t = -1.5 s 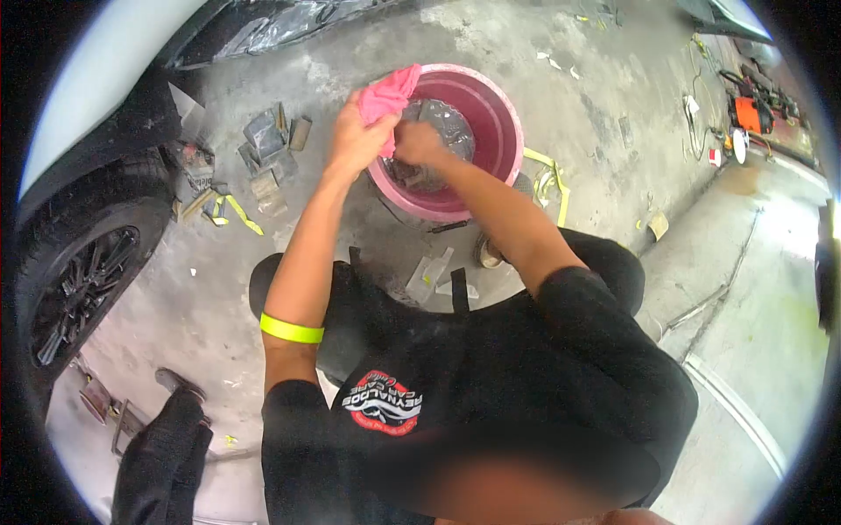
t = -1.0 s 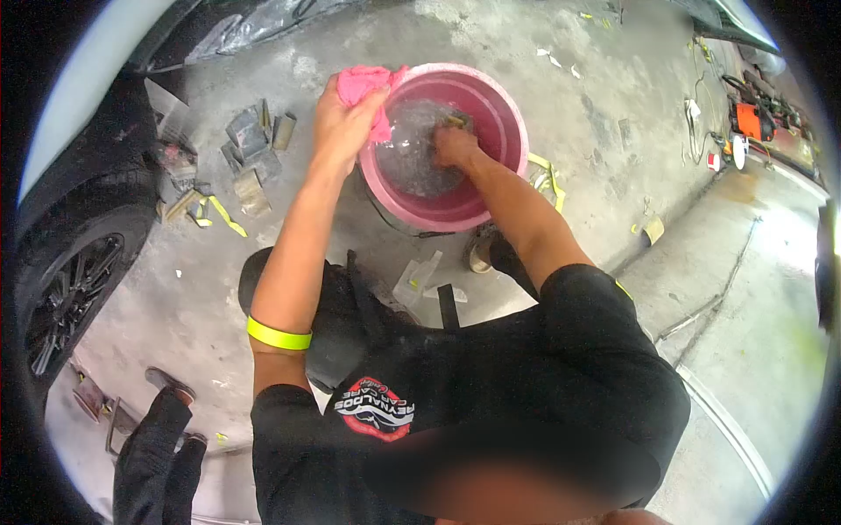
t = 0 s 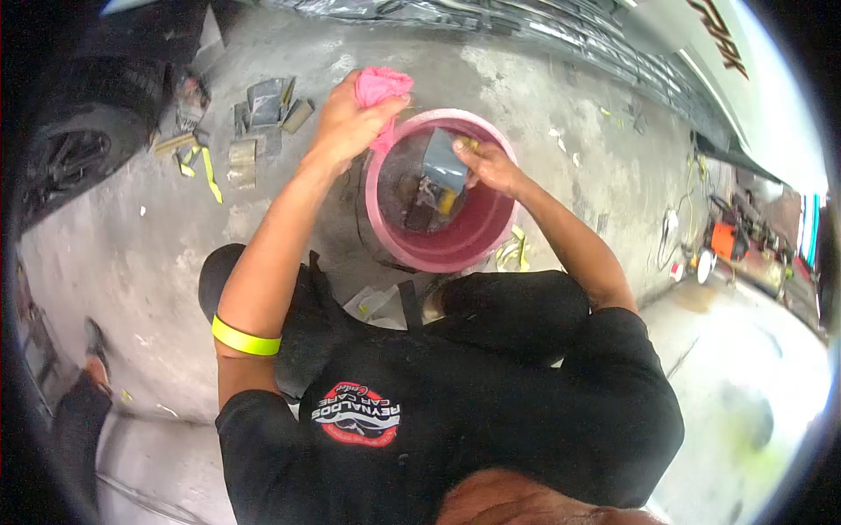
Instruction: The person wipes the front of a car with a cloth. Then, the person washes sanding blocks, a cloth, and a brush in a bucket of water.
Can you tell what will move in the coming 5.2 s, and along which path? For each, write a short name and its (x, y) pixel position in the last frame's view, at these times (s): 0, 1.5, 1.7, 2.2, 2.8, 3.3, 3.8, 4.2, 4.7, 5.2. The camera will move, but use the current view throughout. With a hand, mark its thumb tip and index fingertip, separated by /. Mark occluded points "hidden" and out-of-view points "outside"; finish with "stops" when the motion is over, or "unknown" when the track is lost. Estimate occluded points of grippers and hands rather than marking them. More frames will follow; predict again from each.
pink cloth: (381, 92) (363, 159) (363, 157) (369, 157) (379, 159) (377, 162) (380, 158) (377, 162) (378, 157) (380, 152)
bunch of sanding blocks and sandpaper: (444, 164) (424, 214) (437, 223) (445, 222) (443, 214) (403, 191) (400, 172) (422, 202) (442, 224) (441, 190)
left hand: (402, 95)/(390, 79) (378, 164)/(353, 144) (378, 161)/(351, 138) (385, 165)/(356, 141) (394, 167)/(368, 144) (394, 169)/(372, 146) (397, 165)/(377, 142) (398, 166)/(379, 145) (400, 159)/(382, 141) (403, 157)/(383, 140)
right hand: (456, 137)/(448, 150) (399, 188)/(401, 200) (416, 192)/(413, 190) (420, 210)/(412, 202) (435, 174)/(434, 162) (381, 193)/(376, 189) (406, 183)/(400, 165) (435, 203)/(430, 193) (395, 208)/(398, 222) (406, 193)/(410, 201)

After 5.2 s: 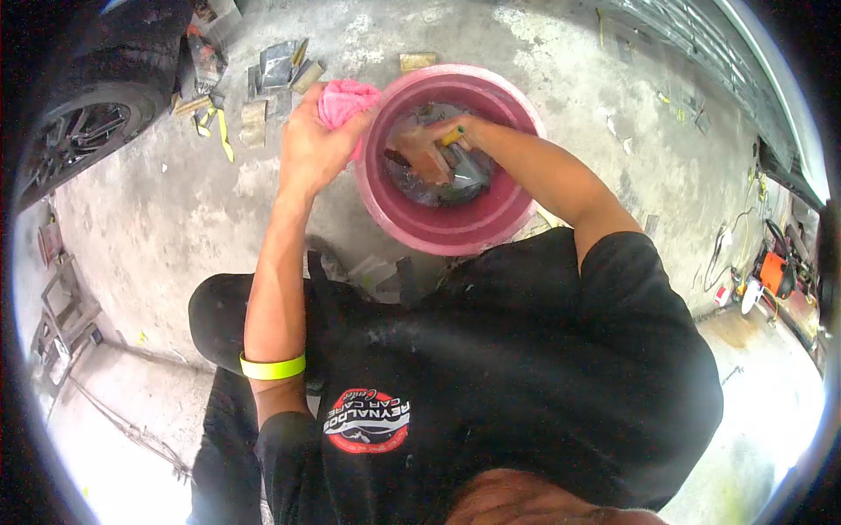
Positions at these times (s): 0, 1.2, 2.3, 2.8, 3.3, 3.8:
pink cloth: (347, 104) (421, 166) (401, 190) (428, 166) (422, 180) (417, 193)
long yellow stick: hidden (454, 176) (455, 203) (488, 164) (475, 158) (451, 166)
bunch of sanding blocks and sandpaper: (453, 157) (461, 181) (455, 176) (465, 156) (460, 156) (467, 131)
left hand: (372, 108)/(355, 92) (437, 128)/(435, 134) (421, 145)/(425, 168) (440, 114)/(449, 128) (448, 136)/(450, 147) (444, 177)/(442, 176)
right hand: (411, 158)/(418, 168) (451, 165)/(460, 165) (419, 148)/(419, 145) (429, 120)/(434, 116) (428, 110)/(428, 108) (428, 86)/(422, 94)

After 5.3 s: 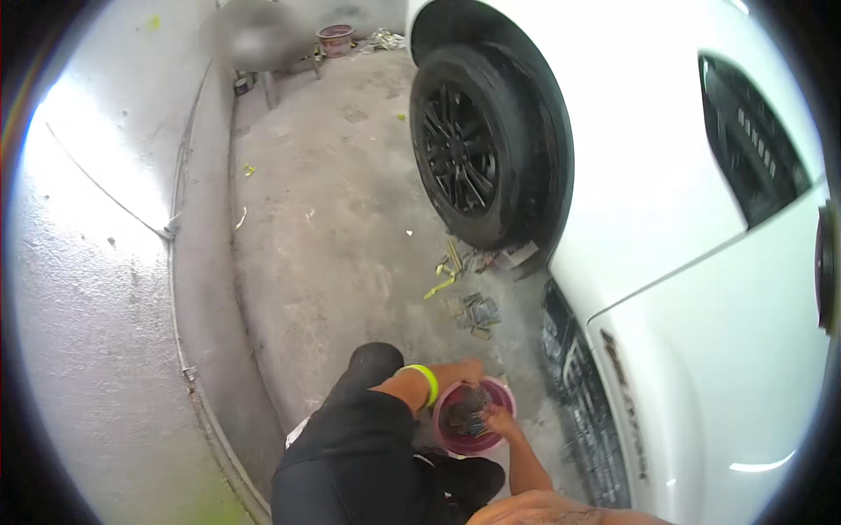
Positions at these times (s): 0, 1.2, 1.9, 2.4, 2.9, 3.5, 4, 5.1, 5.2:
small white scrap: hidden hidden hidden hidden hidden hidden (617, 47) (597, 114) (599, 110)
left hand: (474, 385)/(471, 377) (217, 157)/(210, 166) (297, 12)/(300, 13) (348, 5)/(348, 7) outside outside (583, 30)/(580, 30) (582, 76)/(583, 78) (580, 74)/(581, 76)
right hand: (481, 411)/(481, 406) (376, 113)/(376, 121) (369, 4)/(368, 7) outside outside (564, 9)/(564, 12) (578, 19)/(576, 20) (595, 118)/(595, 120) (597, 115)/(597, 118)

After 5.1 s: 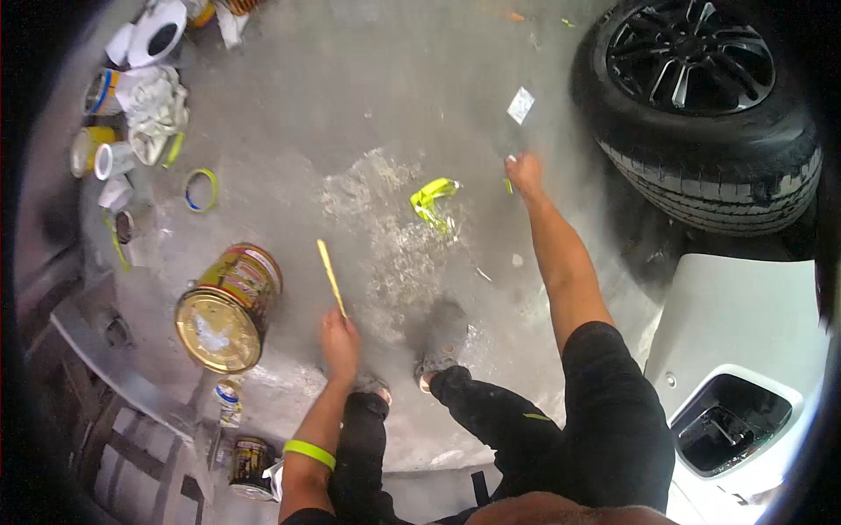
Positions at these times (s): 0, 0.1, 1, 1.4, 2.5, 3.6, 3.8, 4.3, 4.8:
yellow toothbrush: (331, 277) (347, 289) outside (600, 524) (682, 438) (741, 360) (756, 340) (774, 294) (783, 250)
left hand: (348, 317)/(340, 308) (356, 332)/(350, 321) outside (606, 521)/(603, 518) (686, 436)/(683, 433) (741, 357)/(739, 355) (757, 338)/(755, 337) (775, 292)/(774, 290) (783, 245)/(781, 244)
right hand: (507, 157)/(518, 154) (504, 156)/(515, 154) outside/(559, 517) outside (623, 469)/(621, 469) (740, 360)/(740, 360) (756, 339)/(755, 337) (772, 293)/(770, 293) (783, 246)/(781, 245)

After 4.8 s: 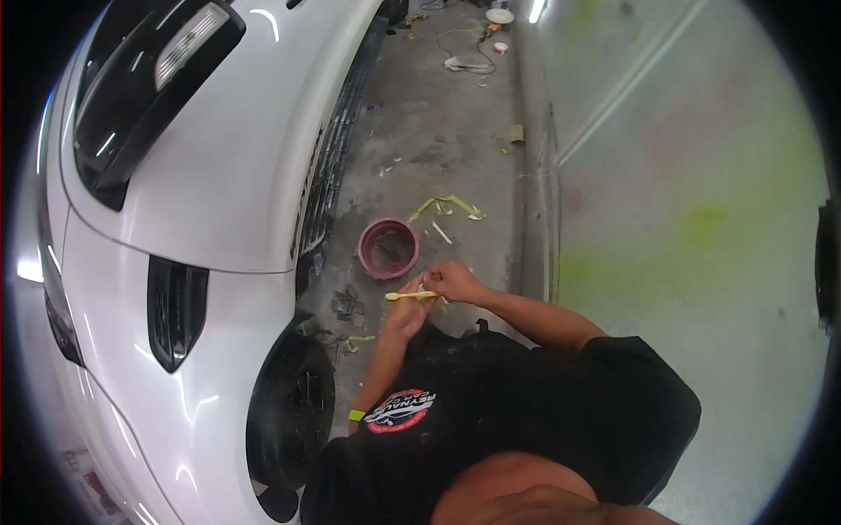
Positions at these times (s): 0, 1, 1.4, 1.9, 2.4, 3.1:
pink cloth: hidden hidden (404, 281) (345, 225) (317, 204) (298, 280)
yellow toothbrush: (411, 295) (379, 239) (375, 245) (355, 203) (351, 179) (349, 188)
long yellow stick: hidden hidden hidden (334, 222) (321, 235) hidden
left hand: (417, 277)/(429, 272) (394, 276)/(391, 278) (395, 273)/(392, 273) (341, 226)/(341, 225) (323, 205)/(316, 203) (299, 281)/(294, 284)
right hand: (424, 278)/(426, 276) (382, 235)/(386, 229) (376, 237)/(376, 233) (365, 209)/(366, 210) (355, 185)/(356, 189) (352, 192)/(355, 195)

